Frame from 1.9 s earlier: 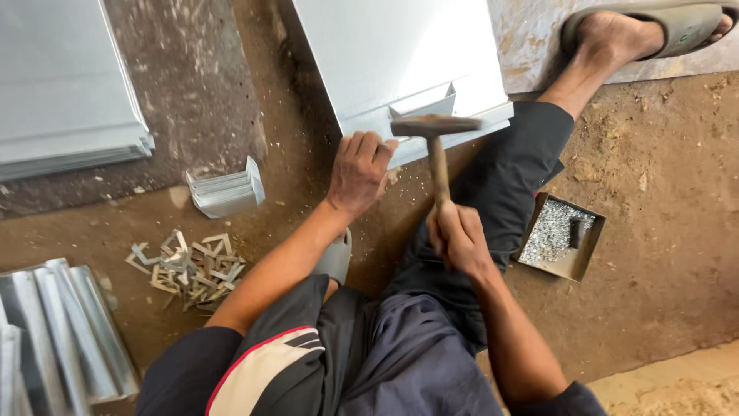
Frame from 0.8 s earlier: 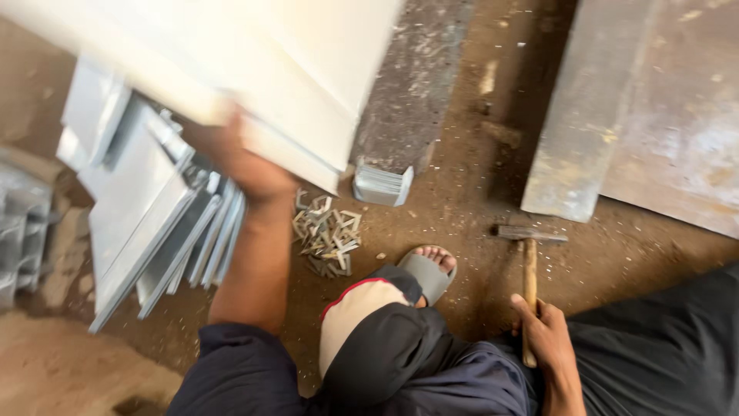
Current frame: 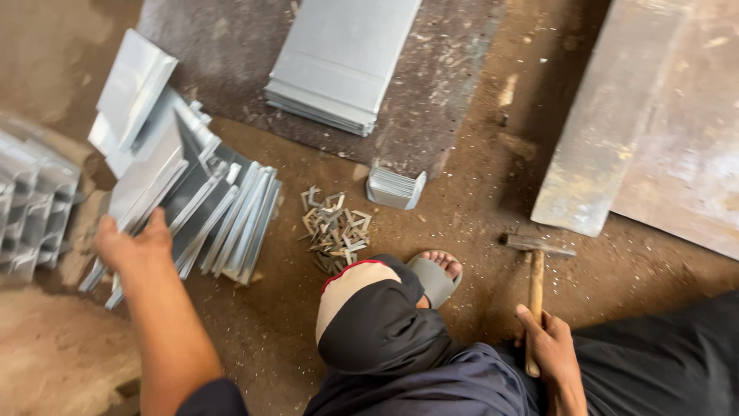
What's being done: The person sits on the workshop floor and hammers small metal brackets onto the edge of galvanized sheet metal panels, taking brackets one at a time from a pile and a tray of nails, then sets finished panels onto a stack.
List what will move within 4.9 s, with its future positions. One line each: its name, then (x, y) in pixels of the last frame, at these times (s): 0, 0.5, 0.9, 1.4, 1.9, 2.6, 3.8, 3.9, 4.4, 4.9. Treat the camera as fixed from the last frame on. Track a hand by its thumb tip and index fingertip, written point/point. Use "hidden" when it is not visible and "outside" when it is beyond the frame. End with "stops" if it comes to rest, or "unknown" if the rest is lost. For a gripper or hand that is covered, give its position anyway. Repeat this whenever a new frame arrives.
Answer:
galvanized panel with bracket: (141, 194) (153, 153) (153, 153) (153, 153) (153, 153) hidden hidden hidden hidden hidden
galvanized sheet metal panel: (344, 46) (346, 39) (340, 53) (327, 27) (412, 62) (591, 136) (596, 164) stops
small folded metal bracket: hidden hidden hidden hidden hidden hidden (399, 197) (397, 201) (483, 264) (485, 267)
left hand: (101, 207)/(118, 194) (337, 119)/(342, 107) (334, 117)/(338, 118) (333, 54)/(340, 58) unknown
right hand: (520, 309)/(520, 325) (515, 307)/(513, 323) (513, 307)/(511, 323) (512, 306)/(512, 324) (526, 299)/(536, 299) (615, 266)/(598, 267) (519, 290)/(523, 300) (519, 288)/(524, 298) (497, 276)/(491, 268) (495, 281)/(490, 276)

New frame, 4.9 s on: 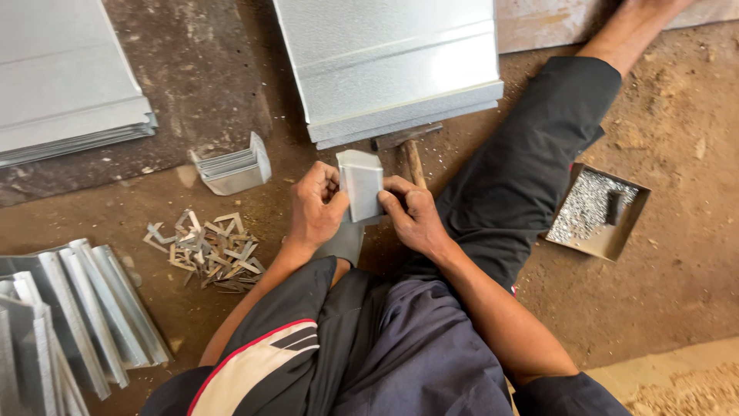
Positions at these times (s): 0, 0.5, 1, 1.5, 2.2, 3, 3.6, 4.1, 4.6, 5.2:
wooden-handled hammer: (415, 169) (415, 169) (415, 169) (415, 169) (415, 169) (415, 169) (415, 169) (434, 179) (471, 149) (471, 158)
galvanized sheet metal panel: (390, 52) (390, 52) (390, 52) (390, 52) (390, 52) outside outside outside outside outside
small folded metal bracket: (365, 188) (391, 148) (392, 66) (403, 79) (398, 76) (414, 74) (422, 40) (414, 78) stops
small folded metal bracket: (346, 185) (245, 175) (239, 188) stops
left hand: (349, 186)/(343, 183) (239, 182)/(233, 166) (370, 75)/(367, 55) (393, 77)/(397, 71) (434, 179)/(439, 168) (389, 105)/(405, 59) (396, 112)/(405, 22) (386, 119)/(404, 63) (430, 126)/(403, 66) (421, 124)/(403, 64)
right hand: (381, 196)/(375, 193) (396, 164)/(394, 160) (475, 170)/(466, 174) (566, 220)/(568, 227) (588, 204)/(591, 201) (434, 136)/(439, 125) (430, 101)/(435, 95) (424, 213)/(436, 207) (467, 182)/(461, 208) (461, 178)/(454, 200)

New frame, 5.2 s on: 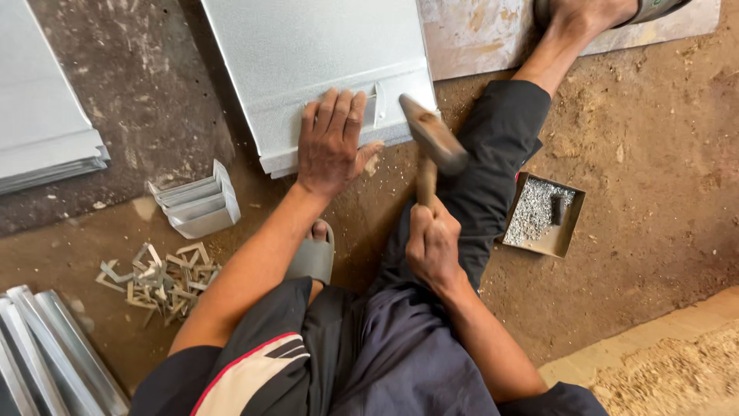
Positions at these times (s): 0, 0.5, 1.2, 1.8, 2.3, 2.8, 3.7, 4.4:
wooden-handled hammer: (427, 179) (448, 177) (459, 205) (426, 157) (418, 152) (377, 209) (389, 218) (389, 218)
galvanized sheet metal panel: (321, 60) (321, 60) (321, 60) (321, 60) (321, 60) (321, 60) (321, 60) (307, 6)
small folded metal bracket: (369, 110) (371, 106) (369, 109) (370, 108) (362, 108) (353, 98) (351, 87) (362, 106)
left hand: (380, 147)/(360, 94) (382, 148)/(360, 94) (382, 147)/(360, 93) (383, 145)/(362, 90) (376, 146)/(358, 92) (370, 142)/(352, 79) (368, 144)/(349, 75) (340, 137)/(356, 87)
right hand: (421, 195)/(417, 216) (429, 201)/(417, 221) (422, 207)/(417, 225) (420, 183)/(411, 211) (430, 160)/(420, 191) (401, 190)/(417, 190) (468, 135)/(469, 135) (377, 167)/(377, 164)

